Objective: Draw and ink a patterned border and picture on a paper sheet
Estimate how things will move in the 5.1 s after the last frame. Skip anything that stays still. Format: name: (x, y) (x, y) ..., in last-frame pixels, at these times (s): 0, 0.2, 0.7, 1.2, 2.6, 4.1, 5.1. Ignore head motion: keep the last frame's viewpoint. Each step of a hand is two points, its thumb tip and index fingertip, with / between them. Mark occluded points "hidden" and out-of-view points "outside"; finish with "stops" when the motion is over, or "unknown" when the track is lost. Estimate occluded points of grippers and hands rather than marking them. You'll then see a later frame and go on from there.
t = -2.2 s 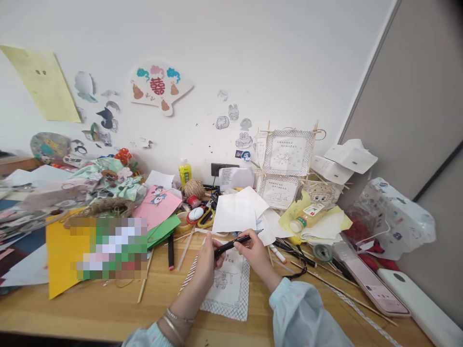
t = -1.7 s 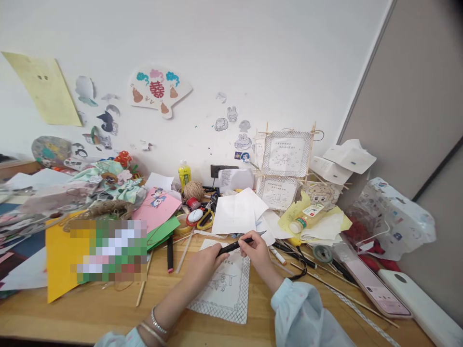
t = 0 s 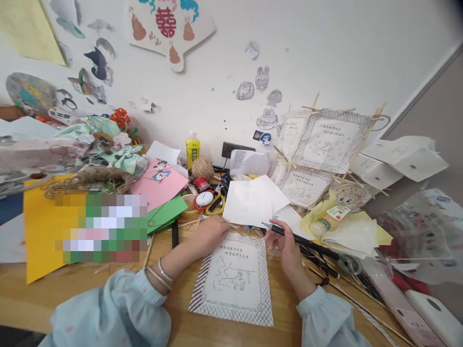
black marker pen: (302, 242) (299, 242) (296, 249) (256, 244) (256, 248) (257, 244) (257, 243)
right hand: (287, 226)/(271, 223) (281, 228)/(268, 227) (265, 242)/(262, 237) (231, 249)/(237, 256) (232, 254)/(238, 263) (234, 251)/(239, 258) (234, 249)/(240, 257)

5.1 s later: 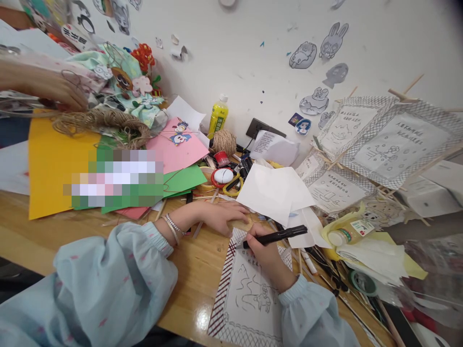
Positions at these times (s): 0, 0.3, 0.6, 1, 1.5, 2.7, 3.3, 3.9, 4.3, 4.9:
left hand: (228, 235)/(250, 225) (228, 234)/(249, 225) (230, 232)/(249, 226) (228, 230)/(249, 225) (228, 231)/(248, 226) (234, 228)/(250, 225) (232, 230)/(249, 224) (232, 229)/(250, 224) stops
right hand: (247, 236)/(252, 246) (248, 231)/(251, 242) (245, 232)/(248, 241) (247, 232)/(252, 242) (250, 229)/(253, 240) (250, 230)/(254, 241) (249, 230)/(253, 239) (249, 227)/(252, 238) (246, 227)/(248, 236) (251, 229)/(254, 238)

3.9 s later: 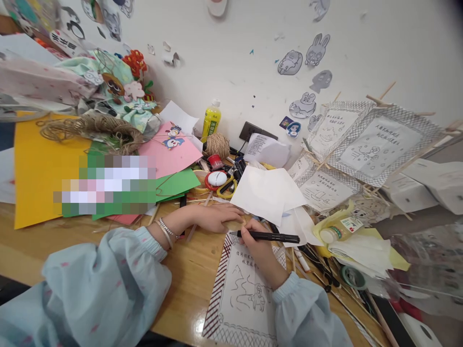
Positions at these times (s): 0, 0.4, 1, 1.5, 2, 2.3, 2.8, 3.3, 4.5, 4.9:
black marker pen: (268, 236) (266, 238) (270, 234) (267, 238) (266, 239) (265, 239) (267, 239) (265, 240) (328, 246) (327, 245)
left hand: (227, 231)/(245, 226) (228, 230)/(243, 226) (225, 229)/(243, 225) (225, 232)/(244, 224) (223, 241)/(245, 223) (223, 240)/(245, 224) (223, 240)/(244, 224) (222, 240)/(245, 224) (223, 235)/(230, 231) (222, 236)/(226, 229)
right hand: (243, 229)/(246, 239) (240, 229)/(242, 237) (245, 231)/(248, 239) (242, 229)/(244, 237) (240, 230)/(240, 237) (239, 230)/(239, 236) (241, 228)/(241, 236) (239, 229)/(240, 234) (305, 222)/(300, 229) (304, 224)/(301, 232)

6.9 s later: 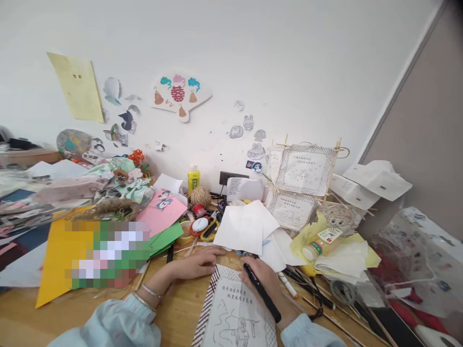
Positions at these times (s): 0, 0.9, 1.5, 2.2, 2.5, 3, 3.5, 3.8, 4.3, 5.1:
black marker pen: (261, 291) (258, 298) (267, 291) (271, 272) (274, 269) (259, 270) (264, 277) (265, 277) (266, 270) (263, 273)
paper sheet with drawing and hatched border: (235, 315) (234, 328) (236, 311) (260, 302) (257, 303) (244, 293) stops
left hand: (217, 272)/(214, 275) (220, 268)/(217, 272) (230, 268)/(228, 265) (221, 308)/(235, 303) (230, 341)/(238, 325) (224, 346)/(237, 316) (224, 343)/(238, 321) (224, 345)/(237, 323) (223, 343)/(236, 324) (231, 345)/(235, 318)
right hand: (242, 272)/(239, 263) (243, 274)/(239, 268) (257, 259)/(251, 255) (256, 247)/(249, 245) (245, 249)/(244, 247) (234, 274)/(238, 280) (236, 277)/(237, 284) (237, 277)/(239, 285) (239, 273)/(245, 286) (236, 276)/(241, 287)

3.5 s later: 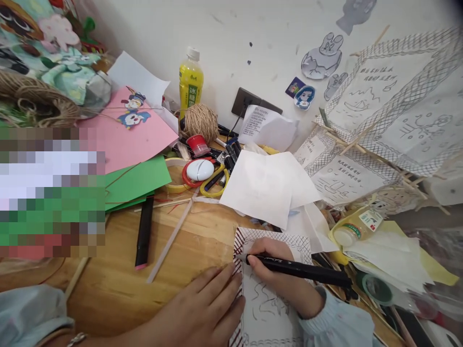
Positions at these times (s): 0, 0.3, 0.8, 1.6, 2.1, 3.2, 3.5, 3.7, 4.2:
black marker pen: (297, 269) (297, 269) (301, 262) (298, 266) (301, 259) (298, 269) (299, 263) (298, 261) (296, 271)
left hand: outside/(250, 318) outside/(250, 321) outside/(246, 320) outside/(244, 306) outside/(243, 307) (238, 345)/(241, 304) (239, 346)/(242, 303) outside/(242, 306) outside/(237, 315)
right hand: (249, 255)/(250, 263) (250, 255)/(252, 265) (256, 253)/(262, 270) (252, 258)/(256, 271) (256, 256)/(263, 271) (251, 258)/(253, 271) (252, 259)/(260, 274) (254, 258)/(261, 273) (248, 261)/(250, 272)

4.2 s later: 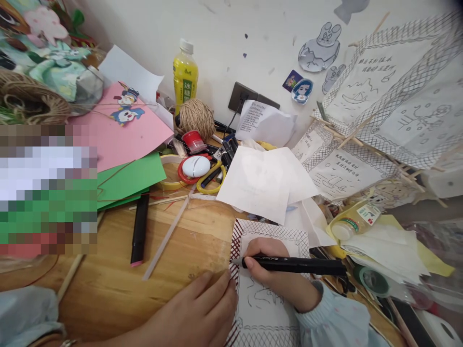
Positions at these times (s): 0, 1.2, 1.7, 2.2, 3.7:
black marker pen: (293, 265) (291, 267) (291, 260) (306, 260) (293, 265)
paper sheet with drawing and hatched border: (267, 290) (267, 290) (267, 290) (268, 283) (269, 278)
left hand: (232, 342)/(235, 309) (234, 337)/(234, 322) (231, 345)/(232, 327) (233, 334)/(234, 307) (228, 333)/(232, 305)
right hand: (245, 257)/(247, 267) (243, 263)/(248, 274) (248, 263)/(261, 277) (256, 253)/(258, 256) (247, 256)/(254, 272)

